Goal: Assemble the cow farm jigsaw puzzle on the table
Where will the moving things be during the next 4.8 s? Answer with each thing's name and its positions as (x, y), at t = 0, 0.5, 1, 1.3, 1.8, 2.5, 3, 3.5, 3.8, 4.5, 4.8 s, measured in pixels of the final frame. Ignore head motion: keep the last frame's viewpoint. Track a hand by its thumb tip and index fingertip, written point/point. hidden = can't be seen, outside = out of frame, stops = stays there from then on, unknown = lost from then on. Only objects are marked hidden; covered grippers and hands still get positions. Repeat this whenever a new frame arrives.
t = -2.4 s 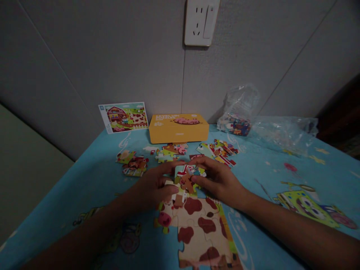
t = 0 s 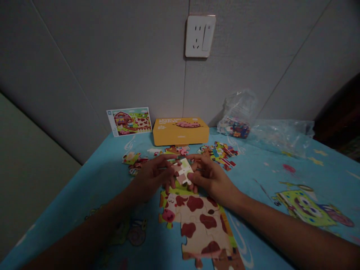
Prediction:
brown and green puzzle piece with white fence: (183, 172) (185, 182) (174, 221) (171, 238) (167, 236) (167, 235) (170, 227) (175, 225) (182, 210) (184, 205) (184, 199)
left hand: (178, 172)/(179, 161) (180, 182)/(181, 173) (175, 215)/(174, 210) (173, 233)/(176, 227) (173, 199)/(174, 204) (170, 193)/(168, 199) (170, 192)/(169, 198) (170, 191)/(169, 197) (170, 190)/(170, 196) (171, 188)/(173, 194) (178, 200)/(177, 201)
right hand: (187, 175)/(185, 159) (184, 177)/(189, 190) (181, 217)/(195, 219) (183, 235)/(188, 224) (186, 227)/(182, 223) (177, 249)/(173, 226) (177, 242)/(178, 219) (184, 214)/(181, 212) (190, 202)/(185, 200) (189, 219)/(188, 195) (185, 203)/(182, 188)

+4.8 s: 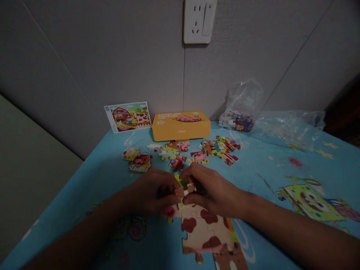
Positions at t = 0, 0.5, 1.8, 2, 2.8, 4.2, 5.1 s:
brown and green puzzle piece with white fence: (184, 196) (180, 188) (180, 177) (180, 177) (176, 169) (186, 172) (188, 176)
left hand: (178, 197)/(177, 198) (174, 182)/(171, 189) (168, 174)/(176, 168) (168, 173)/(176, 169) (167, 174)/(176, 169) (175, 179)/(178, 180) (174, 179)/(177, 175)
right hand: (185, 200)/(182, 184) (191, 177)/(184, 179) unknown

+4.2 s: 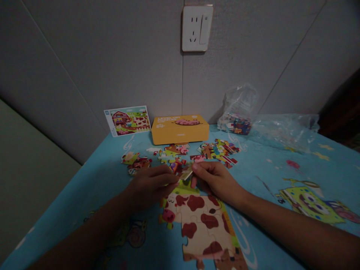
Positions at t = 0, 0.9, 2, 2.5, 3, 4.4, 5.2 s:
brown and green puzzle piece with white fence: (186, 175) (188, 179) (184, 183) (182, 184) (183, 179) (178, 183) (175, 208)
left hand: (175, 183)/(178, 184) (173, 183)/(177, 178) (166, 177)/(176, 176) (166, 183)/(176, 178) (169, 175)/(170, 179) (170, 173)/(167, 181) (178, 193)/(179, 190)
right hand: (191, 166)/(193, 186) (192, 177)/(203, 185) (188, 189)/(203, 194) (189, 190)/(203, 196) (189, 185)/(204, 193) (187, 182)/(187, 186) (187, 213)/(186, 209)

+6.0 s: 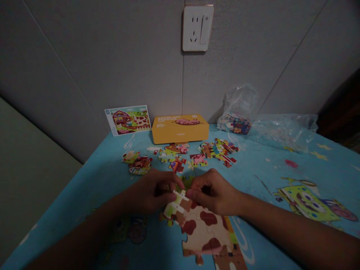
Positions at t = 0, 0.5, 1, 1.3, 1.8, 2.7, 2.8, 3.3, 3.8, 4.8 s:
brown and green puzzle piece with white fence: (177, 207) (170, 232) (182, 206) (173, 221) (168, 228) (170, 236) (170, 236) (167, 232) (182, 211) outside
left hand: (177, 200)/(181, 194) (178, 224)/(181, 222) (181, 198)/(171, 194) (180, 209)/(180, 200) (181, 222)/(182, 222) (176, 250)/(179, 220) (176, 252)/(181, 224) (180, 240)/(174, 219) (184, 216)/(181, 202) outside
right hand: (187, 194)/(197, 204) (189, 195)/(202, 203) (191, 204)/(202, 212) (191, 206)/(202, 215) (191, 206)/(198, 215) (191, 206)/(202, 214) (192, 205)/(202, 213) (190, 205)/(202, 211) (192, 197)/(208, 207) (192, 197)/(196, 203)

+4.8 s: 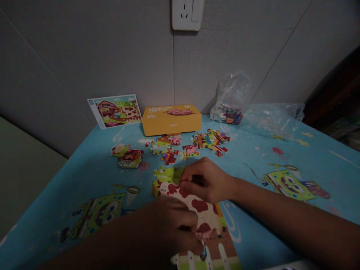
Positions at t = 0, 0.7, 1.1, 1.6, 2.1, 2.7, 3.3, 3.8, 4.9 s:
brown and green puzzle piece with white fence: (191, 258) (188, 250) (188, 250) (190, 246) (190, 238) stops
assembled cow puzzle section: (195, 208) (194, 207) (192, 194) stops
left hand: outside/(201, 254) (173, 226)/(190, 214) (175, 206)/(185, 200) outside/(203, 241) outside/(201, 235) (182, 262)/(199, 216) (182, 257)/(195, 225) (185, 247)/(199, 225) (177, 200)/(182, 173)
right hand: (184, 187)/(188, 192) (188, 171)/(189, 164) (186, 161)/(192, 160) (186, 161)/(192, 160) (187, 161)/(192, 159) (187, 161)/(192, 160) (188, 161)/(192, 159) (187, 161)/(192, 160) (191, 159)/(190, 160)

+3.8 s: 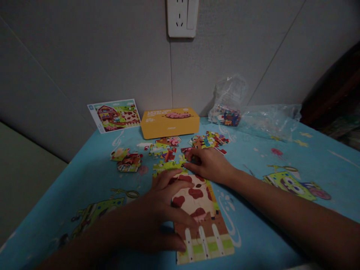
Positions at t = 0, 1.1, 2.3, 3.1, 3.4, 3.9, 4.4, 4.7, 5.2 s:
pink pig puzzle piece: (187, 153) (187, 153) (187, 153) (180, 165) (176, 178) (174, 175) (172, 172) (172, 173) (172, 167)
left hand: (184, 252)/(198, 229) (176, 204)/(181, 176) (172, 195)/(176, 172) (169, 175)/(170, 164) (167, 172)/(170, 170) (165, 172)/(168, 167) (167, 178)/(174, 160) (165, 172)/(169, 165) (163, 168)/(164, 169)
right hand: (186, 164)/(191, 163) (189, 162)/(189, 162) (194, 158)/(186, 150) (183, 164)/(190, 175) (180, 174)/(191, 184) (179, 172)/(186, 183) (180, 167)/(186, 177) (180, 169)/(185, 176) (181, 162)/(185, 168)

